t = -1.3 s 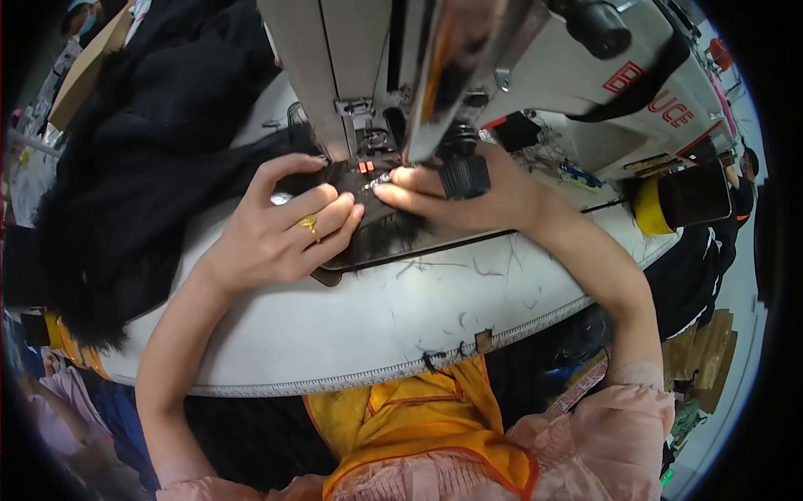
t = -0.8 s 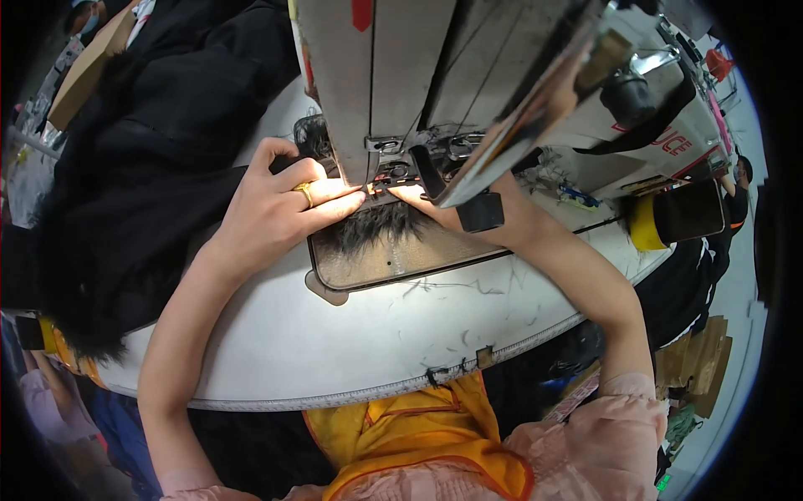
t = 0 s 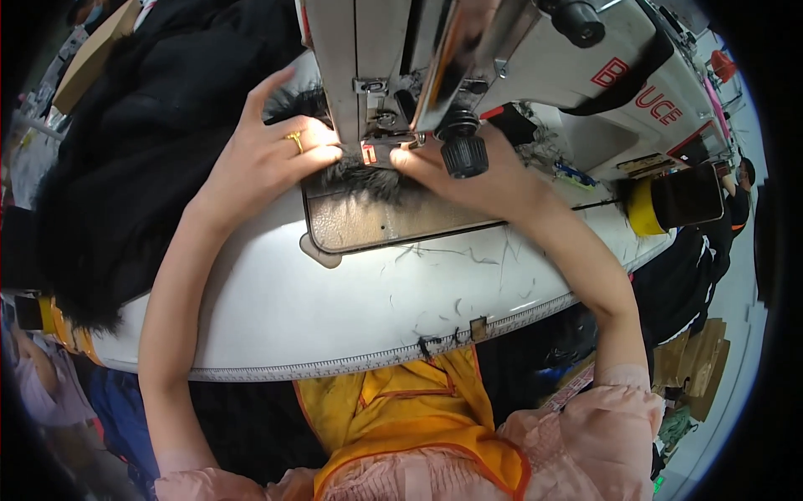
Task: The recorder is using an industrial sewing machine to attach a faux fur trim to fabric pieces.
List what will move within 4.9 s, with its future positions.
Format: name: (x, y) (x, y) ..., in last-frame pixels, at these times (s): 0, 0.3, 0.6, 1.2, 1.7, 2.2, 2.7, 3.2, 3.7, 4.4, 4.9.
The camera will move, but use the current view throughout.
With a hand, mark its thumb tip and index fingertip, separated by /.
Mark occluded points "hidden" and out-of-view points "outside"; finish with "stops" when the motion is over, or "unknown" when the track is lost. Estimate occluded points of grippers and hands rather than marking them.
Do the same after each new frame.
black faux fur trim: (369, 178) (373, 193) (371, 208) (368, 195) (371, 197) (381, 213) (369, 176) (368, 193) (371, 191) (374, 184) (365, 201)
left hand: (311, 166)/(335, 156) (326, 190)/(339, 182) (325, 193)/(329, 192) (321, 185)/(351, 170) (316, 179)/(350, 170) (330, 192)/(366, 177) (320, 166)/(339, 159) (319, 181)/(324, 175) (323, 182)/(348, 168) (324, 181)/(351, 168) (317, 185)/(336, 178)
right hand: (418, 177)/(416, 166) (408, 170)/(412, 166) (410, 188)/(396, 181) (435, 192)/(434, 189) (417, 179)/(395, 171) (421, 205)/(391, 175) (429, 163)/(395, 154) (422, 178)/(391, 167) (419, 185)/(405, 177) (434, 164)/(437, 160) (417, 196)/(400, 177)

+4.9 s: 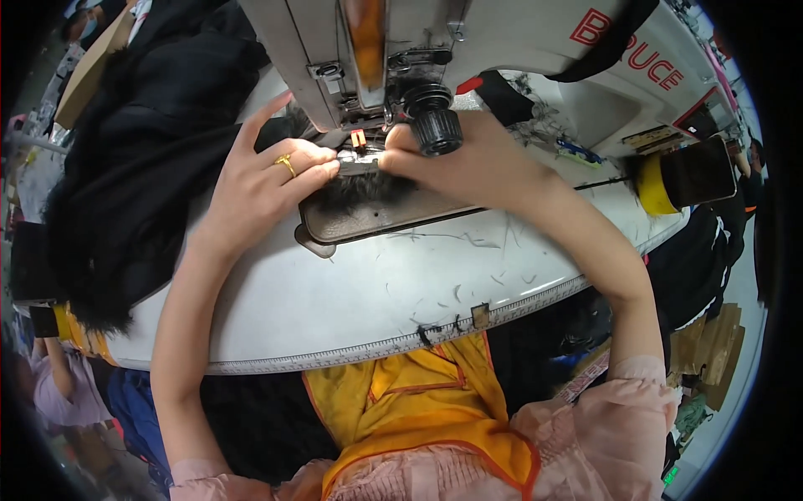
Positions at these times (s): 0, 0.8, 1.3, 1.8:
black faux fur trim: (361, 185) (369, 184) (374, 175) (377, 176)
black fabric garment: (151, 157) (163, 147) stops
left hand: (312, 172)/(330, 164) (322, 176)/(336, 161) (318, 182)/(346, 155) (321, 182)/(346, 158)
right hand: (415, 177)/(395, 159) (410, 166)/(390, 157) (431, 162)/(419, 153) (429, 159)/(416, 148)

